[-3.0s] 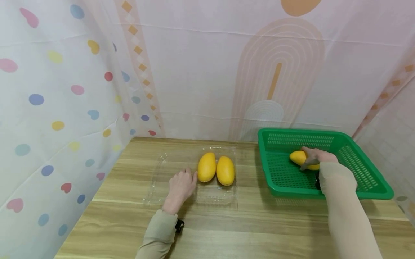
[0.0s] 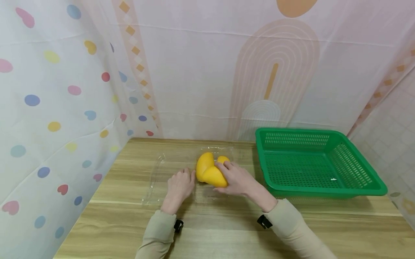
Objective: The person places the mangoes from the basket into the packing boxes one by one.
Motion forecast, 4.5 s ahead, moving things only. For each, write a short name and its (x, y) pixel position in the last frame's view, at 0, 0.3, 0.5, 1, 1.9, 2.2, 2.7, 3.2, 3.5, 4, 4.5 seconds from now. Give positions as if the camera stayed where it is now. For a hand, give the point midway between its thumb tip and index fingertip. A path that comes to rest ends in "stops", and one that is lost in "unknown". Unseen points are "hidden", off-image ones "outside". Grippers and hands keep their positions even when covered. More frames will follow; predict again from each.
yellow mango: (216, 177) (212, 183) (213, 184) (212, 189) stops
left hand: (182, 175) (182, 174) (182, 174) (182, 174) (179, 171) (168, 167) (147, 176) (144, 179) (141, 175) (145, 157) (168, 148)
right hand: (205, 177) (201, 183) (200, 183) (198, 184) (219, 166) (222, 166) stops

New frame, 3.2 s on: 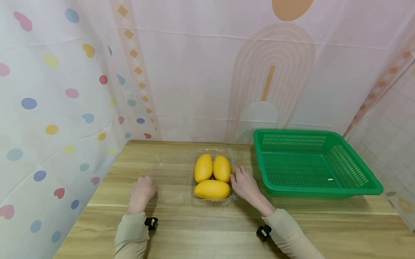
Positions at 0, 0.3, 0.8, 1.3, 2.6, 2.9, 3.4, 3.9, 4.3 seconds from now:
left hand: (142, 182) (140, 177) (144, 159) (167, 150) (187, 164) (187, 167) stops
right hand: (223, 169) (223, 169) (223, 168) (222, 169) (225, 151) (222, 151) (218, 151) stops

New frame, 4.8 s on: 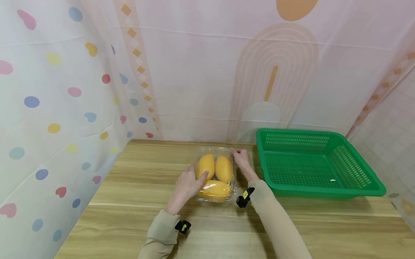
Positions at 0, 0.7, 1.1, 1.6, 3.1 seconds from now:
right hand: (220, 151) (224, 158) (224, 171) (224, 193) (222, 199)

